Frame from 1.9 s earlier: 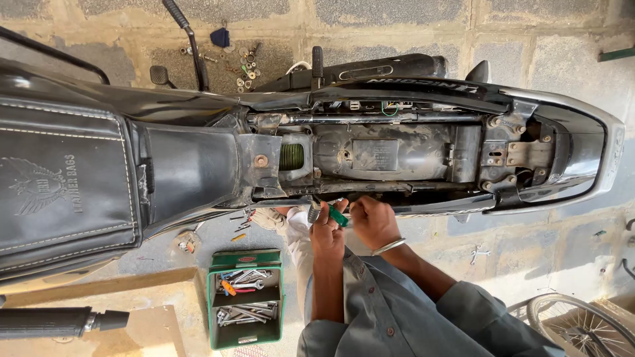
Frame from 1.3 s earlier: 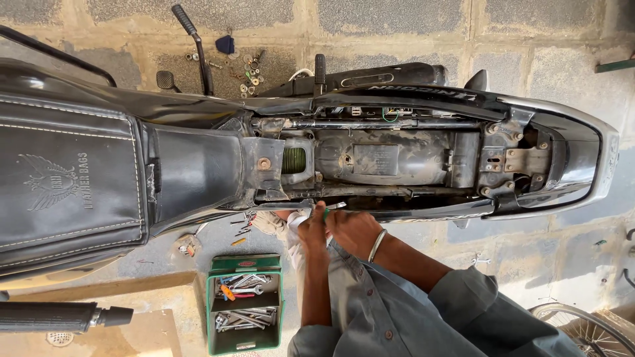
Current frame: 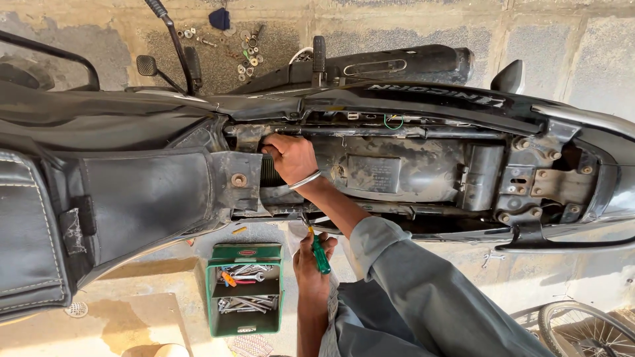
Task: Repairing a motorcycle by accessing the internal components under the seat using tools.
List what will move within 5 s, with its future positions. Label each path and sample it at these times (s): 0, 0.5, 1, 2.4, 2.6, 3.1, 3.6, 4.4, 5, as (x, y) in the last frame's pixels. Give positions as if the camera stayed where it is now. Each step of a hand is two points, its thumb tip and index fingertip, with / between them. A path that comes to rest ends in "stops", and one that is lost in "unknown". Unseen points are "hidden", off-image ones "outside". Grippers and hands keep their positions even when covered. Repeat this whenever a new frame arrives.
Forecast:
left hand: (306, 237)/(316, 233) (304, 242)/(319, 234) (311, 239)/(319, 243) (307, 244)/(329, 242) (316, 245)/(332, 247) (315, 246)/(334, 243) (318, 280)/(331, 276) (251, 318)/(250, 293) (337, 302)/(312, 266)
right hand: (266, 148)/(267, 144) (280, 142)/(273, 142) (267, 148)/(270, 141) (267, 148)/(270, 145) (264, 152)/(270, 152) (287, 152)/(282, 153) (283, 147)/(286, 145) (271, 144)/(274, 146) (274, 146)/(274, 148)

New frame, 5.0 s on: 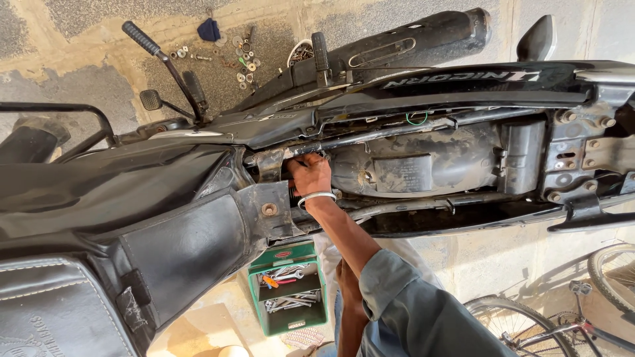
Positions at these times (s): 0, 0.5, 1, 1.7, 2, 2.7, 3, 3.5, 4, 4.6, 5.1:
green-handled screwdriver: hidden (359, 266) (355, 247) (346, 260) (346, 249) (353, 269) (350, 257) (349, 271) (359, 266) (366, 272) (360, 269)
left hand: (380, 317)/(349, 282) (367, 260)/(358, 246) (343, 248)/(367, 239) (343, 243)/(353, 240) (345, 239)/(356, 253) (337, 259)/(354, 253) (337, 252)/(351, 247) (332, 258)/(346, 261) (354, 263)/(367, 253) (350, 258)/(367, 248) (344, 262)/(353, 260)
right hand: (288, 163)/(288, 164) (298, 172)/(291, 160) (359, 263)/(371, 271) (364, 287)/(347, 269) (358, 241)/(365, 263) (359, 296)/(360, 268) (353, 276)/(368, 271) (360, 296)/(349, 278) (378, 282)/(373, 266) (379, 298)/(378, 268) (384, 305)/(379, 290)

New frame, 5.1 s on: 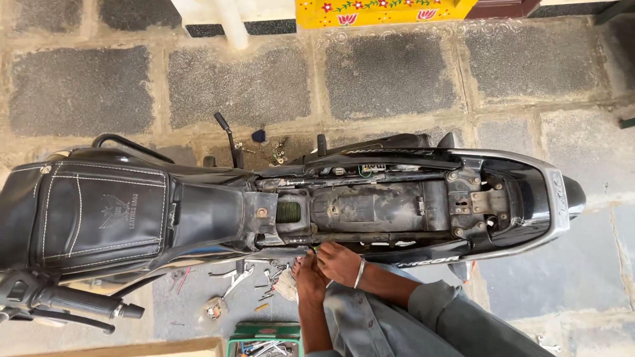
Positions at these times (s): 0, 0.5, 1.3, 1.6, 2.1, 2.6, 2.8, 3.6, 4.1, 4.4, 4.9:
left hand: (308, 250)/(315, 250) (314, 245)/(318, 241) (316, 245)/(325, 240) (312, 241)/(320, 247) (314, 246)/(327, 239) (316, 244)/(323, 241) (313, 244)/(318, 240) (319, 245)/(326, 243) (315, 240)/(323, 244) (314, 241)/(323, 242) (311, 245)/(317, 246)
right hand: (325, 269)/(324, 259) (318, 264)/(327, 248) (324, 258)/(329, 244) (329, 260)/(327, 249) (323, 264)/(329, 254) (332, 262)/(322, 247) (322, 257)/(327, 241) (328, 255)/(335, 244) (323, 252)/(327, 241) (325, 251)/(326, 239) (319, 252)/(323, 242)

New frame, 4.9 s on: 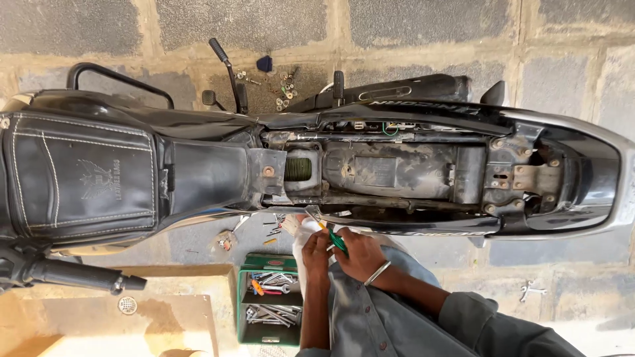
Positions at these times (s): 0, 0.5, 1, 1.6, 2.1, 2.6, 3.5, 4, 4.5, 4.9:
green-handled screwdriver: (330, 233) (301, 220) (289, 218) (287, 206) (298, 214) (318, 209) (369, 246) (374, 256) (369, 259) (351, 250)
left hand: (323, 232)/(330, 232) (297, 220)/(304, 217) (286, 217)/(293, 210) (289, 218)/(294, 211) (288, 233)/(274, 207) (288, 216)/(276, 190) (280, 209)/(264, 190) (278, 194)/(273, 177) (284, 199)/(281, 186) (285, 202)/(280, 192)
right hand: (335, 249)/(341, 237) (306, 238)/(304, 220) (288, 237)/(286, 218) (289, 217)/(295, 213) (306, 222)/(305, 214) (320, 224)/(323, 211) (375, 259)/(375, 248) (382, 270)/(382, 259) (377, 274)/(377, 261) (360, 266)/(360, 252)

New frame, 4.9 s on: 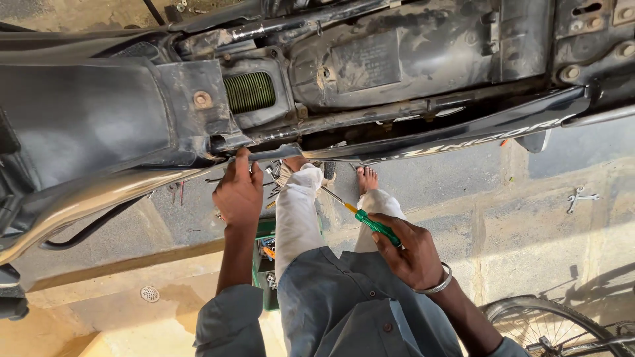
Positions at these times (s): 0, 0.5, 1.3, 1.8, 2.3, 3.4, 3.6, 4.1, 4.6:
green-handled screwdriver: (360, 215) (305, 204) (245, 174) (242, 169) (236, 166) (254, 169) (261, 167) (257, 168) (253, 168)
left hand: (255, 163)/(244, 150) (264, 172)/(257, 152) (250, 178)/(262, 167) (247, 170)/(253, 158) (234, 166)/(248, 159) (250, 162)/(259, 162) (261, 159)/(273, 161) (275, 152)/(289, 155) (252, 162)/(258, 165)
right hand: (378, 236)/(374, 216) (323, 231)/(321, 206) (237, 202)/(231, 179) (230, 189)/(225, 173) (238, 193)/(230, 167) (250, 163)/(251, 181) (248, 162)/(267, 177) (235, 173)/(255, 183) (264, 193)/(271, 184)

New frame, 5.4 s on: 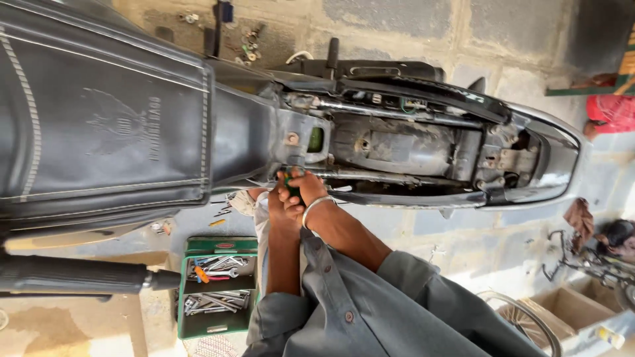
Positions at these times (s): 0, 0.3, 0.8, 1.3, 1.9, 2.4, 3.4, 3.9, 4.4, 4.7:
green-handled screwdriver: (288, 178) (296, 182) (293, 178) (300, 175) (297, 175) (296, 176) (400, 149) (390, 157) stops
left hand: (285, 174)/(301, 176) (287, 174)/(301, 180) (284, 170)/(295, 176) (293, 167)/(297, 171) (287, 167)/(301, 171) (287, 169)/(298, 175) (337, 149)/(331, 150) (335, 151)/(330, 147) (348, 146)/(337, 139) (342, 148)/(329, 144)
right hand: (289, 180)/(291, 177) (297, 187)/(300, 188) (304, 179)/(295, 193) (298, 182)/(297, 197) (306, 177)/(292, 190) (300, 179)/(291, 189) (401, 160)/(408, 151) (393, 167)/(399, 153) (391, 167)/(397, 154) (389, 169)/(394, 155)

